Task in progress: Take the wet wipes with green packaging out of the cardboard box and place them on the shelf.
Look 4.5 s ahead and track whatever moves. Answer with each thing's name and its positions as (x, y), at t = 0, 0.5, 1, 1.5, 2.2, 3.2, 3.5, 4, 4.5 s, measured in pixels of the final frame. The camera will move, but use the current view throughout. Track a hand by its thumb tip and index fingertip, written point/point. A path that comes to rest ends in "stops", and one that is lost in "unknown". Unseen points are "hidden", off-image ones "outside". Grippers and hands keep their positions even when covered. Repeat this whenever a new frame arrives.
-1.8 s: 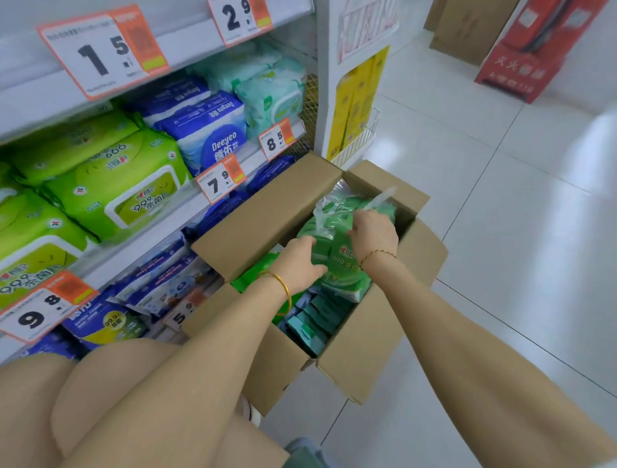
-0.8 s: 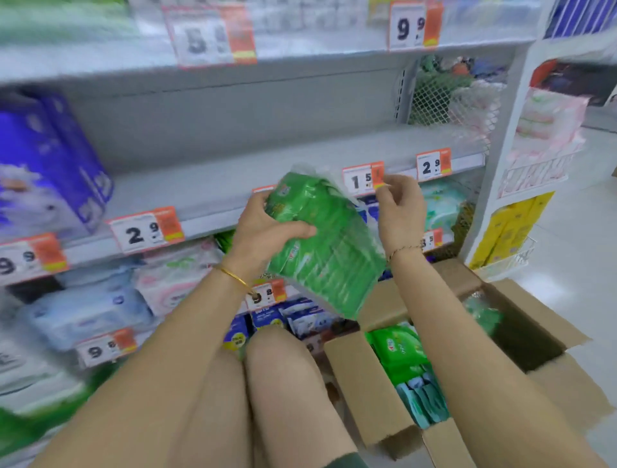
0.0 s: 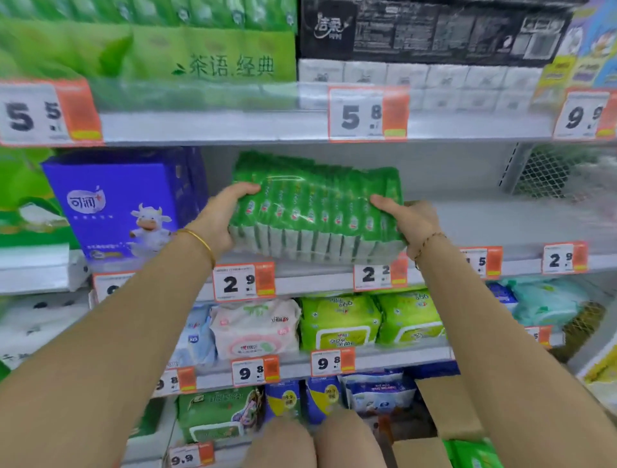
plastic-wrapped bundle of green wipes: (316, 209) (302, 190) (301, 180) (303, 177) hidden hidden (304, 189) stops
plastic-wrapped bundle of green wipes: outside outside outside outside outside outside outside outside (394, 344)
green wet wipes pack: (472, 455) hidden hidden hidden outside outside (474, 466) stops
left hand: (265, 184)/(261, 193) (269, 181)/(250, 185) (274, 199)/(248, 186) (285, 201)/(270, 188) outside/(511, 440) outside/(547, 459) outside/(591, 443) (533, 410)/(485, 348) (338, 292)/(331, 274)
right hand: (369, 194)/(382, 214) (337, 185)/(355, 178) (333, 189)/(353, 179) (334, 191)/(351, 174) outside outside outside (518, 306)/(512, 334) (455, 335)/(439, 325)

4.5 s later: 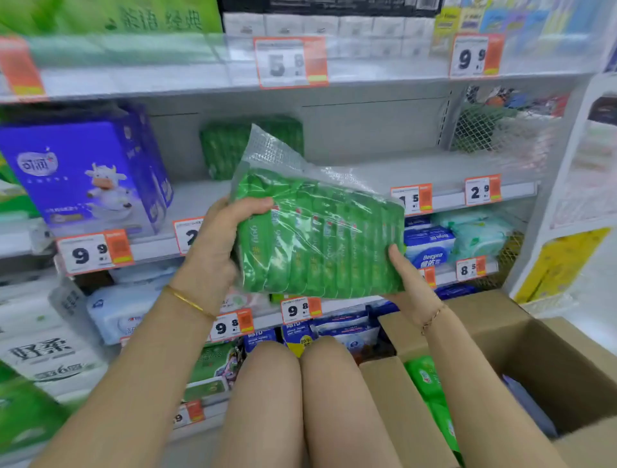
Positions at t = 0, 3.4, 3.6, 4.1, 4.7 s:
plastic-wrapped bundle of green wipes: (320, 234) (227, 164) (225, 161) (241, 163) (241, 163)
left hand: (275, 206)/(273, 199) (204, 185)/(178, 176) (216, 183)/(193, 165) (405, 322)/(403, 304) (403, 335)/(407, 328)
right hand: (383, 243)/(379, 250) (262, 173)/(284, 158) (274, 170)/(290, 153) (445, 351)/(441, 336) (426, 370)/(440, 385)

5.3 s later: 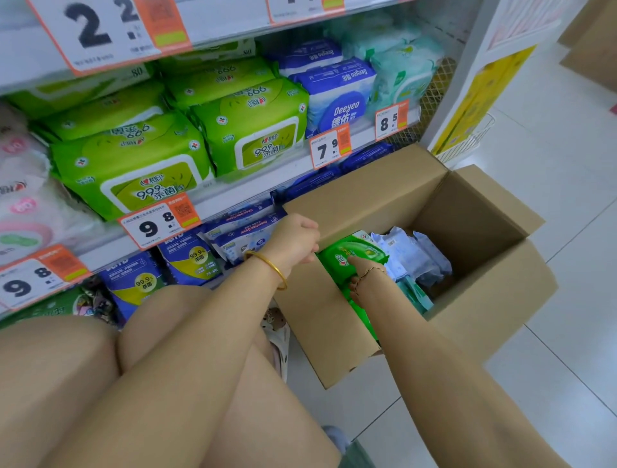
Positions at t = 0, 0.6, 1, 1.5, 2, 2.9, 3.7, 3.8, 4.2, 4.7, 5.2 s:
green wet wipes pack: (349, 258) (350, 256) (340, 241) outside outside outside hidden hidden hidden hidden hidden
green wet wipes pack: hidden hidden (349, 280) (349, 280) hidden hidden (347, 265) (348, 263) (349, 268) (322, 200) hidden
left hand: (312, 232)/(316, 222) (314, 233)/(317, 224) (315, 202)/(315, 151) outside outside outside (319, 230)/(324, 213) (312, 231)/(317, 217) (313, 233)/(316, 223) (315, 207)/(316, 203) outside
right hand: (341, 256)/(351, 265) (346, 254)/(355, 255) (356, 221)/(362, 191) outside outside outside (357, 272)/(375, 261) (353, 262)/(379, 247) (356, 253)/(371, 261) (346, 211)/(359, 201) outside

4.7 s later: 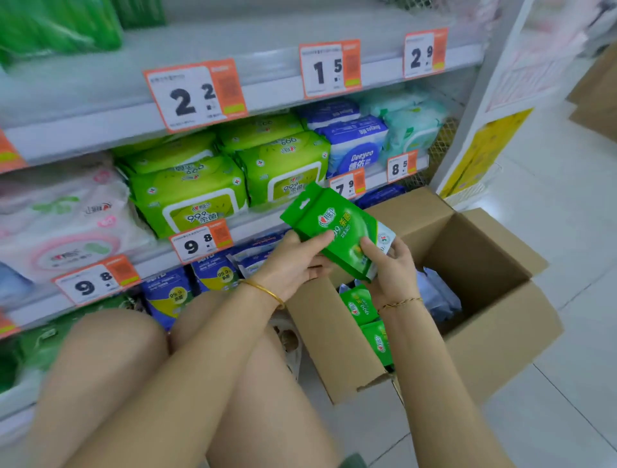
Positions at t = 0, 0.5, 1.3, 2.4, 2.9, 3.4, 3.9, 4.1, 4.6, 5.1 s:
green wet wipes pack: (338, 230) (72, 86) outside hidden hidden hidden hidden outside outside hidden
green wet wipes pack: (359, 304) (359, 304) (359, 304) (359, 304) (362, 302) (363, 300) (350, 241) (293, 207) outside outside
left hand: (332, 236)/(333, 233) (2, 78)/(26, 81) outside (339, 253)/(350, 237) (346, 264)/(350, 254) (343, 266)/(347, 257) (339, 240)/(336, 232) (282, 201)/(276, 184) outside outside
right hand: (358, 240)/(370, 233) (91, 118)/(89, 105) outside (374, 288)/(377, 292) (371, 301)/(394, 294) (366, 294)/(387, 293) (364, 260)/(364, 254) (325, 215)/(328, 197) outside outside

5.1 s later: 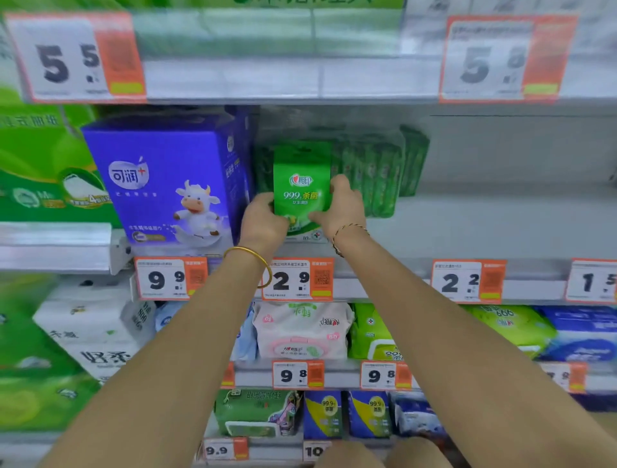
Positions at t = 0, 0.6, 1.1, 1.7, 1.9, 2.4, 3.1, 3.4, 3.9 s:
green wet wipes pack: (303, 191) (299, 167) stops
green wet wipes pack: outside outside outside outside outside (540, 409) (304, 203) stops
left hand: (290, 224)/(286, 204) (402, 300)/(403, 257) outside outside outside (496, 390)/(494, 379) (272, 228)/(281, 206) (271, 226)/(287, 202) (279, 229)/(270, 198)
right hand: (311, 213)/(328, 187) (430, 298)/(451, 282) outside outside outside (526, 368)/(519, 343) (317, 218)/(333, 208) (308, 234)/(326, 205) (313, 230)/(338, 199)

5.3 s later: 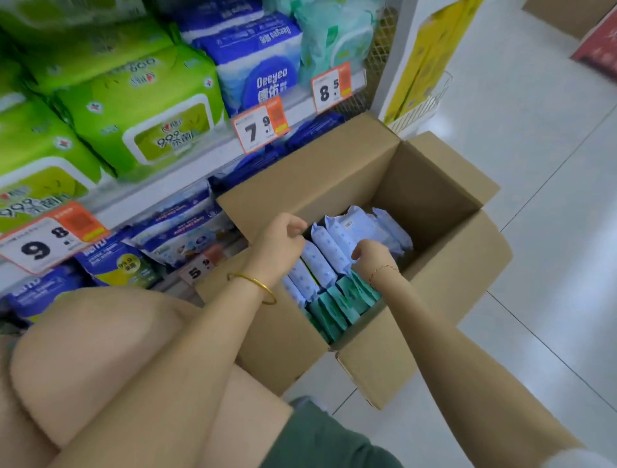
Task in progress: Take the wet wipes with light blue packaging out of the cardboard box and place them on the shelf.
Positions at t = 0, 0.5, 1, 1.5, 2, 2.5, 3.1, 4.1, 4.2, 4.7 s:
light blue-teal wet wipes pack: (366, 287) (372, 277) (346, 230) outside hidden outside hidden hidden hidden hidden
light blue-teal wet wipes pack: (357, 293) (357, 293) (357, 293) (357, 293) hidden hidden hidden (352, 292) (352, 292) (348, 267)
left hand: (298, 236)/(305, 224) (315, 237)/(324, 228) (338, 282)/(325, 204) outside unknown
right hand: (365, 263)/(362, 256) (378, 269)/(376, 269) (364, 203)/(354, 210) (50, 18)/(69, 56) outside outside outside (358, 285)/(358, 283) (362, 281)/(363, 276) (353, 233)/(352, 242)

